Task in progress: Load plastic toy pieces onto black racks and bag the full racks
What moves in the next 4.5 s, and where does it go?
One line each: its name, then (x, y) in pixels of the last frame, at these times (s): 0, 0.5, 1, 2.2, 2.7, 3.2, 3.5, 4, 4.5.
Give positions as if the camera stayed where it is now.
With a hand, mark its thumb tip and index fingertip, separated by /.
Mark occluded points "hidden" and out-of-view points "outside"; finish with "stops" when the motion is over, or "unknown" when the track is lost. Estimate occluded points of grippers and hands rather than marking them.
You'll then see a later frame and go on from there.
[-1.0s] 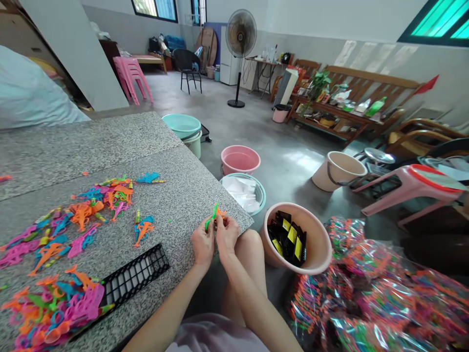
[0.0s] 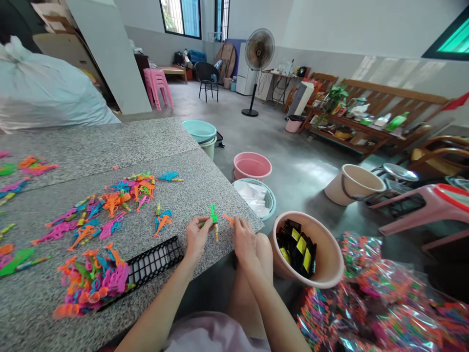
green plastic toy gun: (214, 217) (226, 231) (249, 233) (241, 248) (242, 250) (238, 249) (240, 246) (231, 257) (191, 252)
orange plastic toy piece: (229, 219) (232, 230) (230, 230) (235, 244) (237, 247) (238, 247) (238, 246) (230, 251) (182, 252)
left hand: (210, 216)/(210, 215) (228, 238)/(223, 238) (228, 226)/(220, 231) (239, 234)/(229, 233) (239, 236)/(229, 233) (239, 239)/(229, 234) (240, 237)/(231, 233) (233, 240)/(229, 237) (184, 256)/(172, 236)
right hand: (236, 227)/(230, 222) (230, 242)/(223, 243) (251, 241)/(248, 243) (242, 246)/(236, 245) (240, 247)/(234, 245) (235, 246)/(230, 243) (238, 246)/(229, 242) (233, 258)/(224, 243) (192, 265)/(197, 268)

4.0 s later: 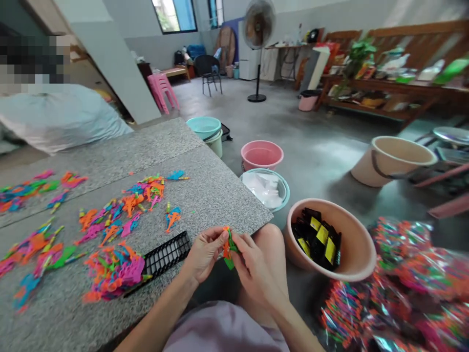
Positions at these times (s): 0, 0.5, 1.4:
green plastic toy gun: (231, 250) (196, 246) (156, 257)
orange plastic toy piece: (226, 244) (186, 247) (156, 251)
left hand: (229, 233)/(228, 230) (181, 251)/(171, 233) (136, 276)/(139, 265)
right hand: (233, 251)/(224, 236) (198, 258)/(202, 261) (153, 258)/(147, 256)

